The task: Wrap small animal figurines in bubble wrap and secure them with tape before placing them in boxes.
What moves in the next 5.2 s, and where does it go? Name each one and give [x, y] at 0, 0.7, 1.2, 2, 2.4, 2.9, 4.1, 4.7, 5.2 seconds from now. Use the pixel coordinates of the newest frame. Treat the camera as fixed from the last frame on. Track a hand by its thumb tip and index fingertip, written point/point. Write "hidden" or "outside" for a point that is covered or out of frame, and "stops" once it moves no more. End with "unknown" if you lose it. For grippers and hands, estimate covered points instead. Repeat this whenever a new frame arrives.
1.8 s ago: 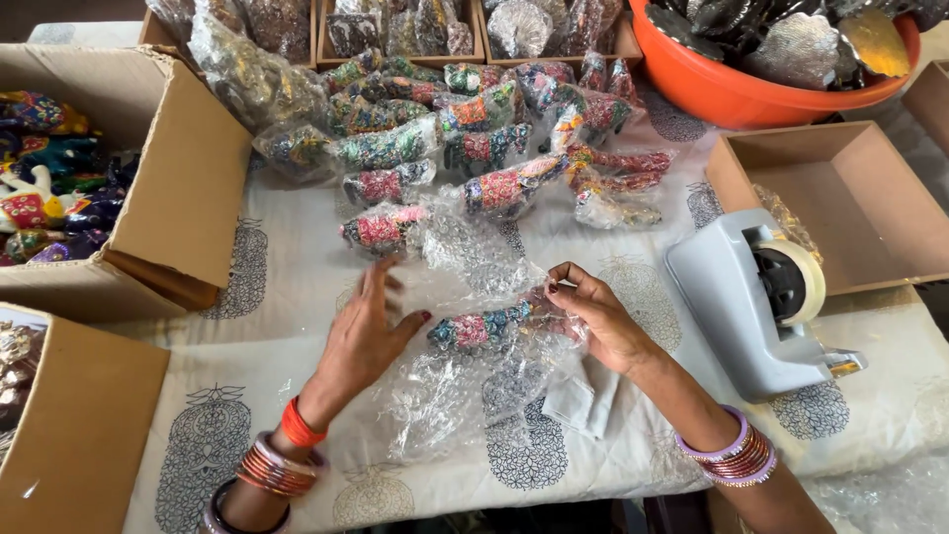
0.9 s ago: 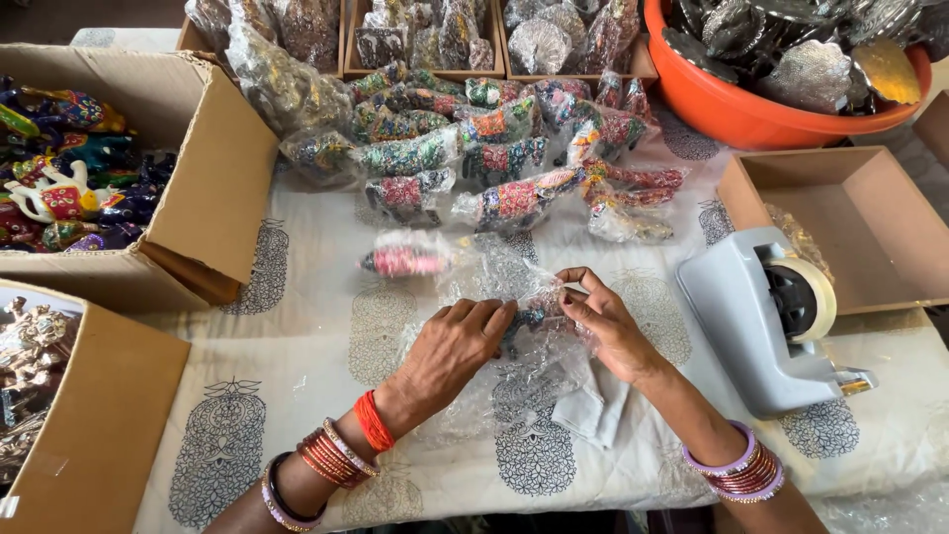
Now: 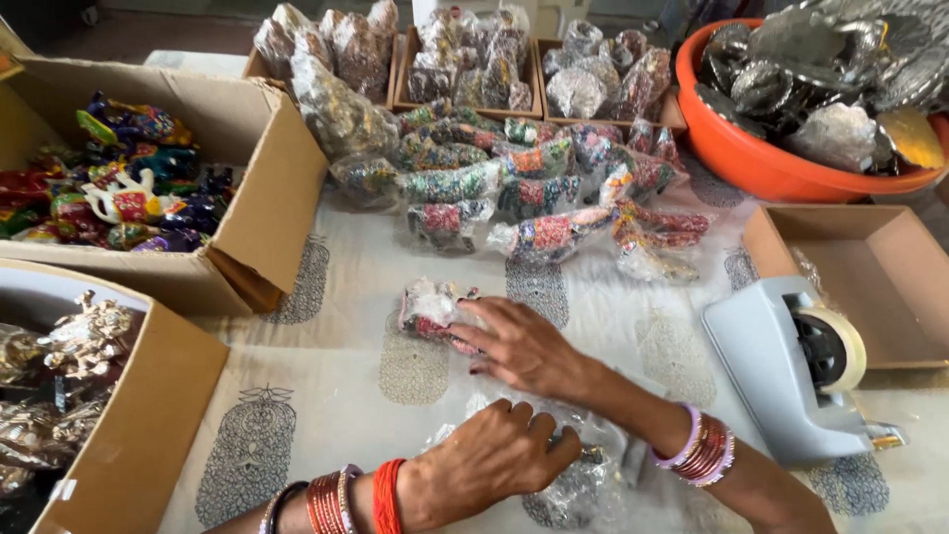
teal painted animal figurine: hidden [534, 414] [531, 410] [532, 409] [531, 405] [532, 399] [533, 407] [531, 407] [521, 394]
clear bubble wrap sheet: [556, 467] [553, 440] [550, 436] [549, 433] [549, 431] [546, 423] [550, 436] [549, 436] [538, 428]
wrapped pink and black elephant figurine: [436, 314] [431, 248] [438, 259] [445, 268] [450, 264] [452, 265] stops
left hand: [540, 454]/[547, 443] [518, 448]/[537, 395] [516, 445]/[533, 391] [519, 444]/[533, 390] [521, 442]/[533, 387] [520, 434]/[532, 383] [524, 444]/[530, 390] [526, 443]/[533, 389] [525, 429]/[527, 382]
right hand: [475, 367]/[454, 325] [472, 246]/[460, 229] [471, 256]/[460, 236] [464, 264]/[464, 246] [474, 259]/[468, 240] [474, 259]/[469, 242] [477, 261]/[475, 244] [473, 259]/[473, 245] [498, 264]/[481, 230]

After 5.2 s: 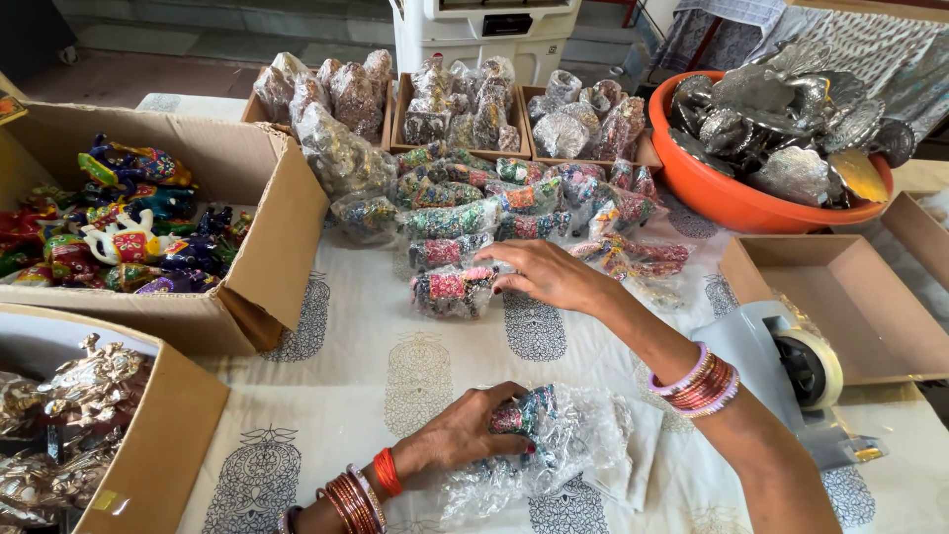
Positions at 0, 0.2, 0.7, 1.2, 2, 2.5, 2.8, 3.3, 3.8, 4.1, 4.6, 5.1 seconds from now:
teal painted animal figurine: [520, 415] [492, 393] [466, 370] [479, 367] [485, 371] [493, 371] [487, 377] [475, 372] [478, 382] [463, 405] [472, 393] [477, 389]
clear bubble wrap sheet: [540, 448] [505, 397] [470, 355] [493, 364] [503, 376] [513, 365] [522, 371] [518, 367] [519, 379] [507, 392] [513, 388] [506, 384]
small white cloth: [635, 448] [635, 448] [635, 448] [635, 448] [652, 437] [634, 474] stops
left hand: [527, 450]/[526, 403] [506, 407]/[513, 368] [454, 353]/[494, 359] [488, 364]/[488, 357] [499, 372]/[481, 366] [502, 381]/[494, 355] [504, 400]/[500, 371] [498, 388]/[477, 346] [499, 397]/[485, 363] [462, 426]/[470, 422] [487, 415]/[497, 383] [501, 411]/[501, 382]
right hand: [494, 288]/[477, 256] [528, 281]/[512, 248] [542, 393]/[532, 338] [585, 383]/[571, 366] [638, 381]/[633, 354] [565, 392]/[560, 379] [579, 375]/[581, 358] [589, 367]/[572, 348] [580, 377]/[584, 368] [581, 377]/[587, 367] [581, 416]/[563, 342] [560, 409]/[550, 404]

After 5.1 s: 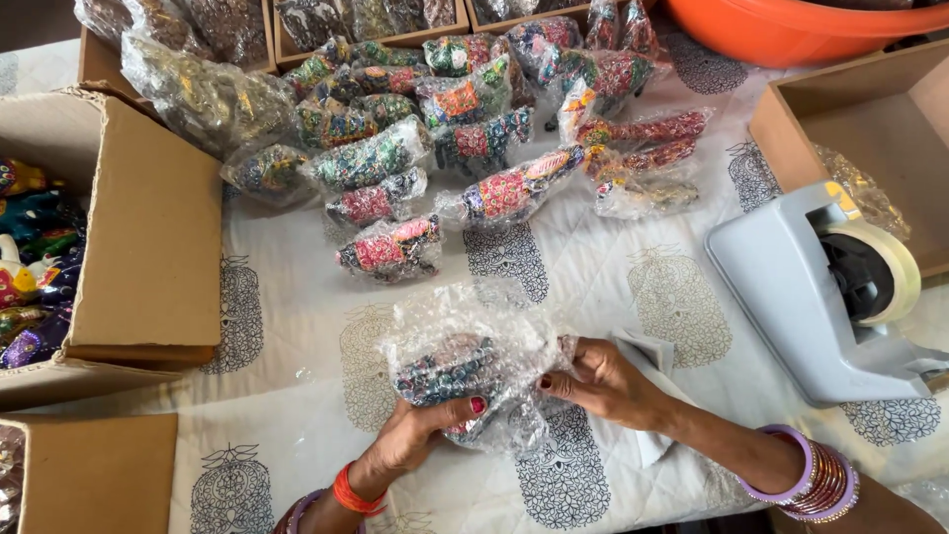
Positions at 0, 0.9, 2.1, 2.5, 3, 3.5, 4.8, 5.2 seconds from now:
teal painted animal figurine: [445, 380] [437, 382] [446, 407] [457, 402] [486, 399] [464, 405] [474, 403] [504, 385]
clear bubble wrap sheet: [479, 366] [474, 370] [493, 389] [497, 388] [526, 405] [511, 404] [510, 408] [513, 386]
left hand: [474, 407]/[477, 360] [460, 403]/[462, 363] [443, 482]/[451, 470] [466, 454]/[480, 432] [505, 453]/[514, 356] [474, 445]/[492, 398] [471, 418]/[482, 385] [483, 393]/[485, 353]
right hand: [547, 387]/[536, 379] [566, 377]/[545, 352] [551, 360]/[551, 369] [571, 396]/[546, 340] [559, 391]/[542, 372] [552, 384]/[523, 353] [547, 365]/[539, 367] [532, 391]/[522, 374]

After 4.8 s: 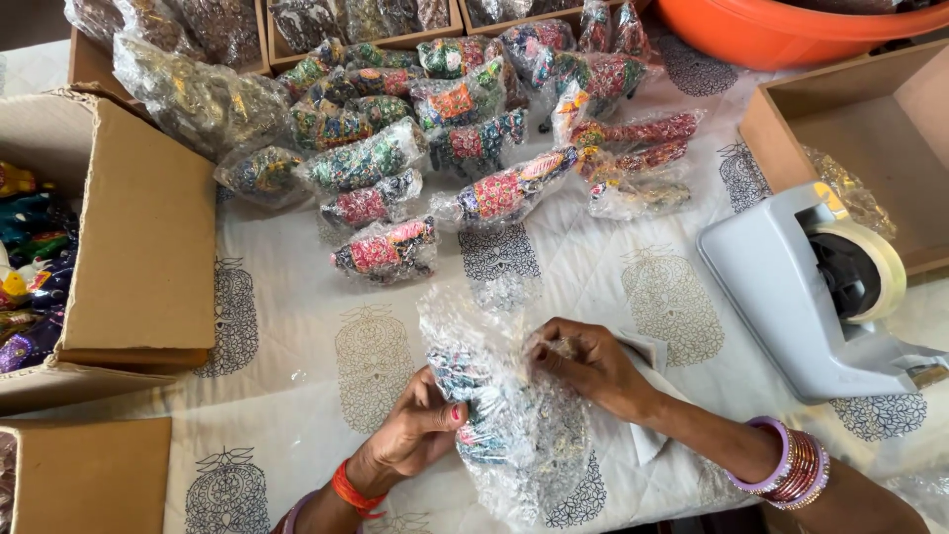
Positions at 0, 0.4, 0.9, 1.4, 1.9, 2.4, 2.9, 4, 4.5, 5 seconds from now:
teal painted animal figurine: [469, 396] [498, 378] [513, 391] [526, 347] [475, 366] [509, 345] [500, 351] [520, 374] [524, 388] [522, 392]
clear bubble wrap sheet: [504, 400] [507, 378] [513, 400] [523, 347] [495, 395] [526, 371] [511, 377] [529, 390] [531, 392] [531, 398]
left hand: [465, 411]/[477, 378] [477, 385]/[479, 346] [475, 388]/[480, 348] [459, 373]/[430, 326] [493, 393]/[469, 306] [492, 379]/[495, 333] [495, 389]/[490, 345] [486, 400]/[504, 377] [500, 413]/[501, 371] [508, 420]/[505, 373]
right hand: [540, 357]/[532, 359] [526, 383]/[515, 367] [520, 372]/[524, 325] [540, 349]/[563, 285] [481, 377]/[463, 312] [522, 406]/[542, 379] [556, 361]/[555, 347] [531, 398]/[507, 349] [532, 406]/[521, 369] [541, 406]/[519, 365]

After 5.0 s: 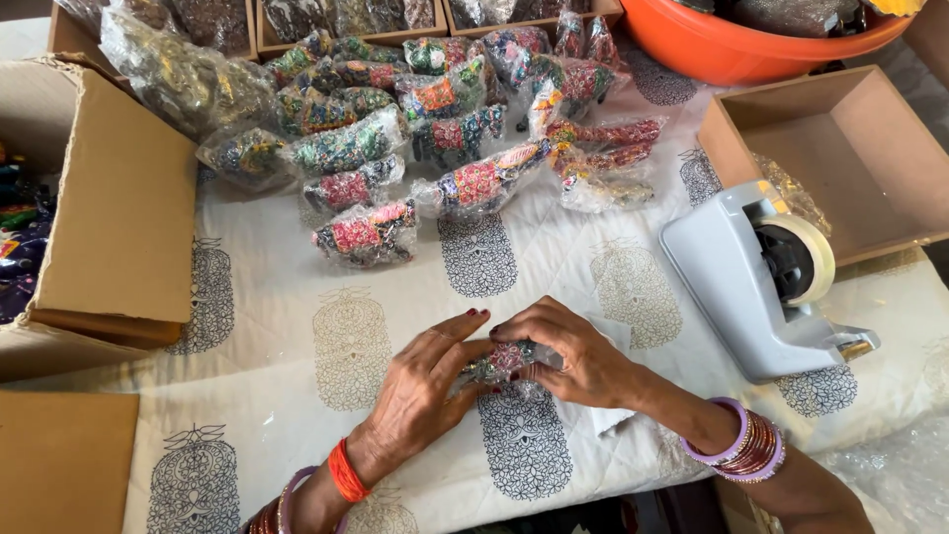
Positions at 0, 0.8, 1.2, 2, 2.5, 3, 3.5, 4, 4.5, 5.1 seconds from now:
teal painted animal figurine: [501, 362] [501, 348] [512, 330] [525, 328] [529, 319] [488, 324] [492, 336] [498, 331] [495, 330] [489, 327]
clear bubble wrap sheet: [510, 368] [516, 360] [521, 335] [521, 332] [526, 323] [481, 337] [481, 349] [486, 347] [482, 348] [479, 343]
left hand: [487, 388]/[486, 341] [507, 376]/[489, 327] [512, 337]/[501, 288] [523, 350]/[519, 302] [521, 337]/[520, 296] [479, 301]/[484, 291] [486, 311]/[492, 304] [491, 307]/[493, 305] [481, 305]/[492, 307] [473, 295]/[485, 298]
right hand: [519, 378]/[500, 337] [524, 359]/[504, 327] [522, 381]/[507, 289] [544, 345]/[522, 305] [536, 344]/[522, 300] [533, 366]/[528, 287] [548, 347]/[522, 331] [518, 374]/[512, 327] [529, 367]/[506, 324] [511, 393]/[499, 301]

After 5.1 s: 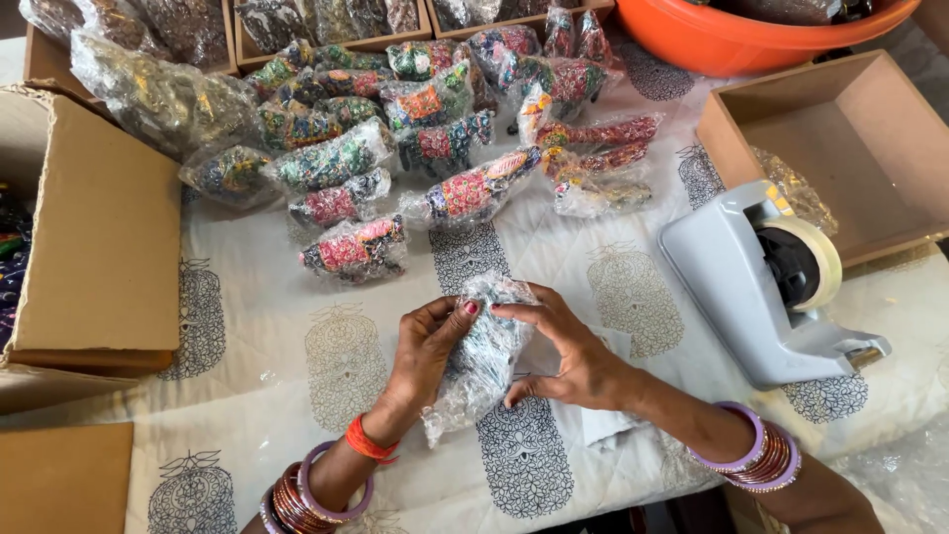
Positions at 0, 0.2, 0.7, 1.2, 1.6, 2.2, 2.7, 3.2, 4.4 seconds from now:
teal painted animal figurine: [486, 340] [488, 335] [490, 317] [511, 326] [504, 328] [512, 344] [507, 334] [513, 338] [494, 360]
clear bubble wrap sheet: [477, 357] [479, 354] [486, 340] [507, 349] [503, 351] [511, 363] [508, 357] [513, 357] [503, 378]
left hand: [470, 307]/[483, 309] [470, 308]/[483, 306] [467, 310]/[470, 290] [498, 334]/[491, 295] [493, 334]/[490, 300] [505, 340]/[507, 302] [497, 330]/[493, 291] [501, 335]/[505, 303] [466, 329]/[484, 322]
right hand: [512, 408]/[494, 315] [507, 404]/[496, 313] [541, 370]/[539, 261] [562, 306]/[566, 290] [549, 328]/[542, 304] [557, 328]/[563, 329] [554, 314]/[552, 299] [540, 340]/[538, 284] [543, 337]/[522, 334]

